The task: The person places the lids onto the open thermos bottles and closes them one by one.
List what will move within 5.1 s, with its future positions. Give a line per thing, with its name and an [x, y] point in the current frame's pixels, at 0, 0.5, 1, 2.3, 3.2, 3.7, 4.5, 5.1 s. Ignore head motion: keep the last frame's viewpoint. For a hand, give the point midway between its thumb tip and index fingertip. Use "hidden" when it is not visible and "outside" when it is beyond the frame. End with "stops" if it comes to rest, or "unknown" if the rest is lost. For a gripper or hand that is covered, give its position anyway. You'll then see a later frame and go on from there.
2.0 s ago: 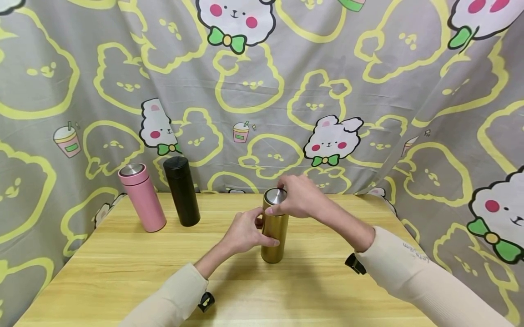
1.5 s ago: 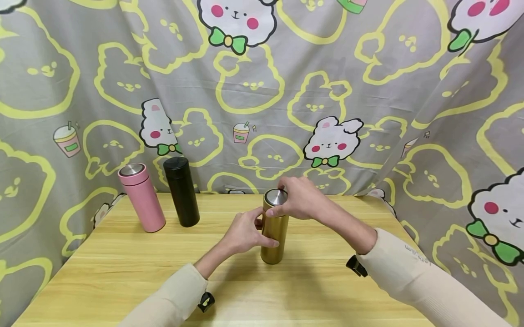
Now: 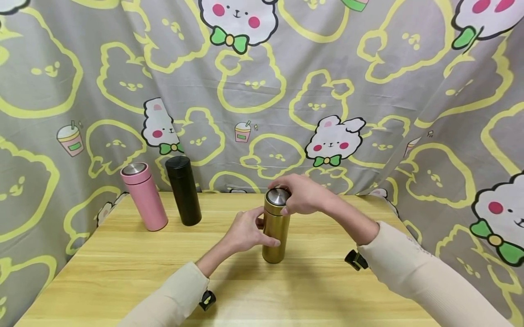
gold thermos bottle: [275, 236] [275, 236] [276, 236] [275, 236] [276, 236] [276, 236] [276, 236] [246, 222]
gold thermos lid with silver top: [278, 200] [277, 200] [278, 199] [277, 199] [277, 200] [278, 200] [278, 200] [245, 188]
left hand: [278, 230] [278, 231] [279, 230] [278, 230] [279, 230] [279, 231] [279, 230] [248, 215]
right hand: [278, 202] [275, 202] [275, 205] [275, 202] [276, 203] [274, 203] [275, 203] [290, 204]

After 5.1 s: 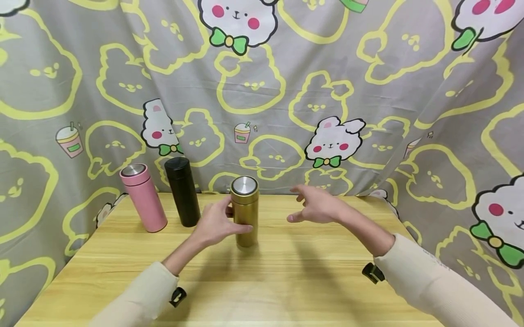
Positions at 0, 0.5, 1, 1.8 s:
gold thermos bottle: [246, 223] [187, 207] [164, 218] [165, 221]
gold thermos lid with silver top: [244, 189] [176, 172] [152, 184] [153, 187]
left hand: [247, 217] [186, 204] [161, 214] [162, 217]
right hand: [290, 205] [298, 209] [299, 216] [304, 220]

